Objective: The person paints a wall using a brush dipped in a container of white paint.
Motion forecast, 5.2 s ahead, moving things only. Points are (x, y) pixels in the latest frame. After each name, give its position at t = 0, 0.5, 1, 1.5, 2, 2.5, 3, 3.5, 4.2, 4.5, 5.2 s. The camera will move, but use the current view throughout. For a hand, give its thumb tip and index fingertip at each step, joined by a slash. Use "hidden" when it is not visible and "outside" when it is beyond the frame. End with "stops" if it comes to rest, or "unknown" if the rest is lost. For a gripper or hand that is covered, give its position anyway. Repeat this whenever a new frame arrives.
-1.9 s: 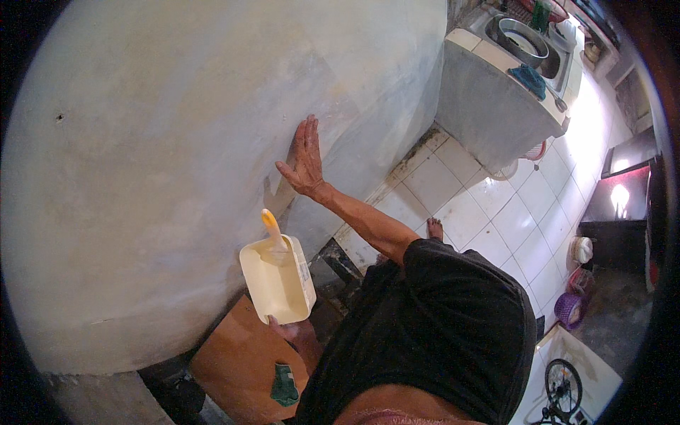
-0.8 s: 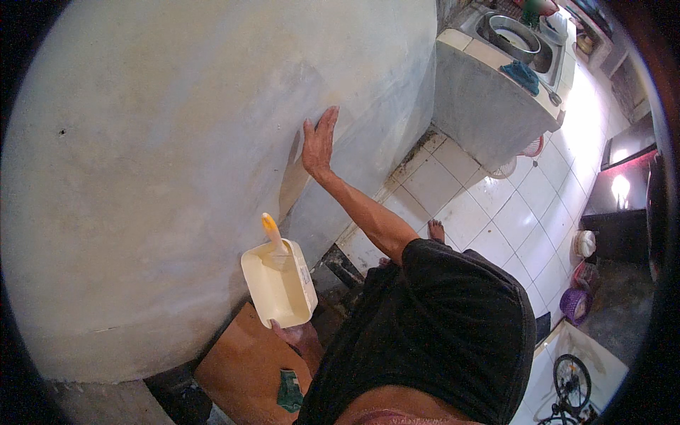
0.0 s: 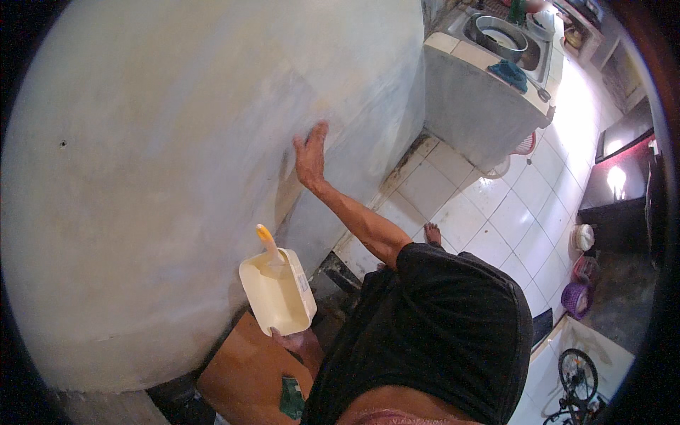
right hand: (300, 135)/(327, 122) (290, 136)/(324, 117) (263, 175)/(282, 129) (260, 182)/(275, 135) (244, 170)/(271, 126) (279, 166)/(306, 144) (292, 134)/(325, 115) (301, 138)/(326, 123) (298, 139)/(325, 116) (304, 136)/(332, 119) (270, 176)/(301, 145)

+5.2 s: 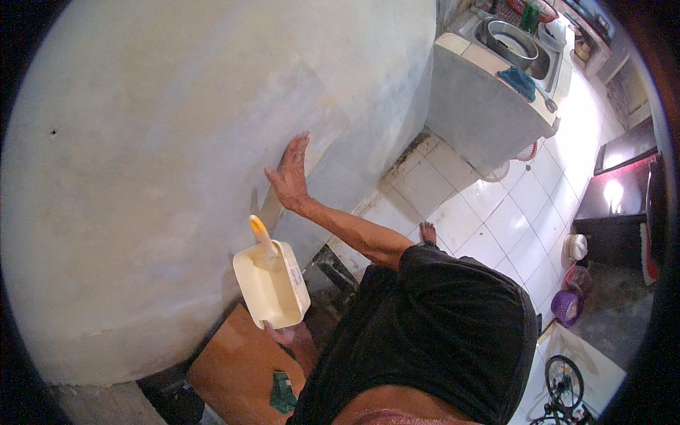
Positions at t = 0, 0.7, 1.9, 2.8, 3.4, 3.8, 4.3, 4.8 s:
cream plastic paint container: (271, 284) (273, 288) (273, 291) (275, 283) (321, 233) (332, 221) (326, 210) (344, 185)
paintbrush with yellow and white handle: (265, 238) (262, 243) (261, 246) (270, 235) (324, 192) (317, 183) (325, 179) (357, 210)
left hand: (270, 320)/(264, 306) (268, 326)/(272, 307) (268, 329)/(273, 308) (270, 322)/(271, 304) (304, 273)/(306, 257) (310, 261)/(316, 247) (302, 243)/(311, 228) (318, 224)/(327, 210)
right hand: (272, 166)/(304, 136) (272, 158)/(302, 127) (269, 150)/(299, 115) (305, 137)/(326, 125) (320, 192)/(311, 169) (323, 188)/(322, 178) (333, 190)/(339, 176) (357, 212)/(358, 201)

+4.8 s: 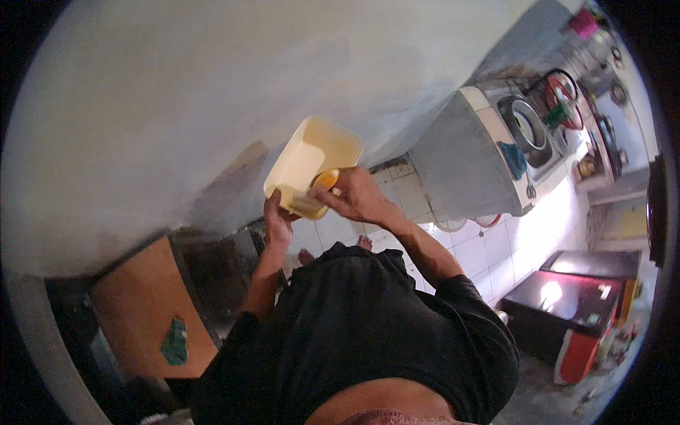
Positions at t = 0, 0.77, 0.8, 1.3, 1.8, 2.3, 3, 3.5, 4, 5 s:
cream plastic paint container: (311, 167) (304, 183) (303, 183) (294, 177) (294, 179) (295, 169) (285, 175) (277, 176) (271, 180) (217, 202)
paintbrush with yellow and white handle: (317, 192) (336, 146) (337, 147) (314, 178) (329, 139) (298, 198) (330, 136) (372, 115) (374, 138) (351, 127)
left hand: (272, 191)/(285, 183) (270, 211)/(277, 199) (269, 211)/(276, 200) (258, 201)/(271, 191) (259, 201)/(268, 189) (257, 193)/(273, 185) (249, 199)/(260, 186) (243, 201)/(253, 189) (239, 210)/(248, 195) (184, 228)/(199, 208)
right hand: (316, 193)/(320, 185) (338, 151)/(337, 141) (336, 156)/(335, 145) (315, 175)/(317, 175) (330, 149)/(334, 138) (302, 203)/(306, 196) (332, 142)/(337, 141) (385, 112)/(378, 116) (388, 140)/(378, 143) (359, 132)/(353, 131)

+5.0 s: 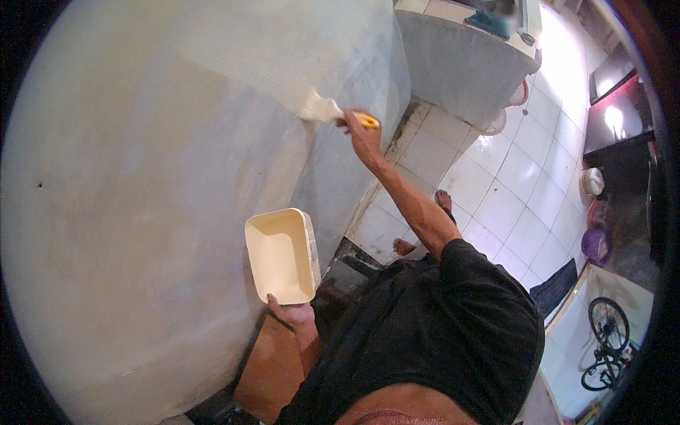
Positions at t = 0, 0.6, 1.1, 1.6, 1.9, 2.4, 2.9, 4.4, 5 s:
cream plastic paint container: (283, 256) (283, 253) (280, 258) (281, 253) (293, 253) (301, 251) (291, 255) (278, 262) (278, 261)
paintbrush with yellow and white handle: (338, 113) outside (353, 122) (249, 44) (353, 133) (236, 23) (322, 116) (318, 124) (243, 72)
left hand: (268, 296)/(272, 271) (269, 295)/(271, 269) (267, 296)/(271, 274) (269, 294)/(273, 272) (278, 294)/(281, 276) (290, 294)/(290, 278) (281, 292)/(283, 276) (283, 299)/(273, 284) (289, 295)/(275, 286)
right hand: (348, 111)/(343, 114) outside/(242, 6) (359, 116)/(356, 122) (270, 41)/(261, 43) (353, 123)/(351, 128) (263, 25)/(253, 32) (330, 104)/(329, 110) (323, 123)/(320, 126) (257, 65)/(253, 72)

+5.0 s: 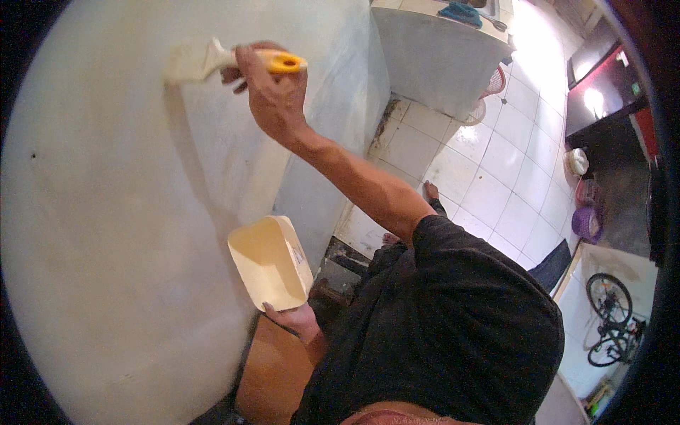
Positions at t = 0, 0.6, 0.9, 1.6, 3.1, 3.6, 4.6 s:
cream plastic paint container: (270, 262) (302, 253) (316, 249) (324, 247) (308, 255) (294, 257) (289, 252)
paintbrush with yellow and white handle: (232, 61) (339, 129) (311, 135) (302, 236) (285, 237) (297, 292) (306, 232)
left hand: (285, 297)/(268, 289) (298, 293)/(298, 276) (319, 287)/(317, 273) (331, 285)/(323, 272) (301, 298)/(301, 282) (280, 294)/(286, 276) (275, 291)/(279, 272)
right hand: (247, 53)/(242, 62) (350, 119)/(346, 124) (320, 121)/(318, 121) (302, 241)/(303, 228) (294, 245)/(288, 234) (300, 296)/(300, 285) (312, 219)/(314, 223)

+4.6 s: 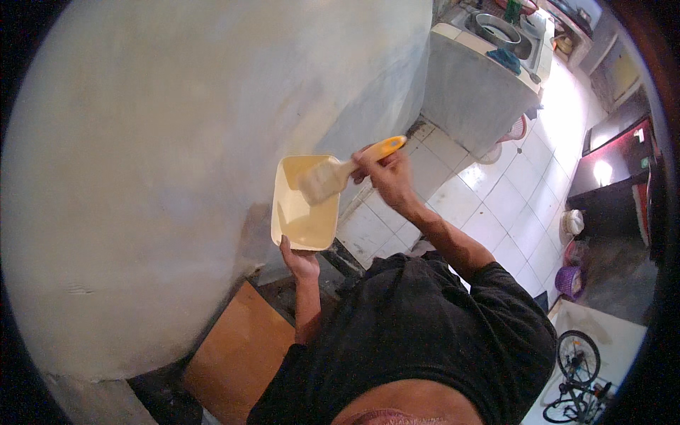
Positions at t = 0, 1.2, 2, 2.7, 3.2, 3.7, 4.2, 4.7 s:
cream plastic paint container: (307, 203) (268, 232) (269, 252) (264, 249) (268, 249) (266, 252) (271, 252) (279, 248)
paintbrush with yellow and white handle: (347, 168) hidden (330, 61) (359, 128) (312, 57) (331, 117) (330, 84) (349, 46)
left hand: (281, 235)/(289, 221) (258, 268)/(251, 257) (254, 290)/(255, 269) (253, 286)/(255, 269) (253, 290)/(255, 266) (252, 293)/(254, 272) (258, 291)/(260, 273) (268, 287)/(267, 269)
right hand: (358, 156)/(356, 163) (326, 8)/(316, 17) (339, 54)/(336, 61) (362, 124)/(363, 130) (328, 59)/(324, 63) (333, 112)/(332, 120) (343, 83)/(341, 86) (361, 34)/(360, 42)

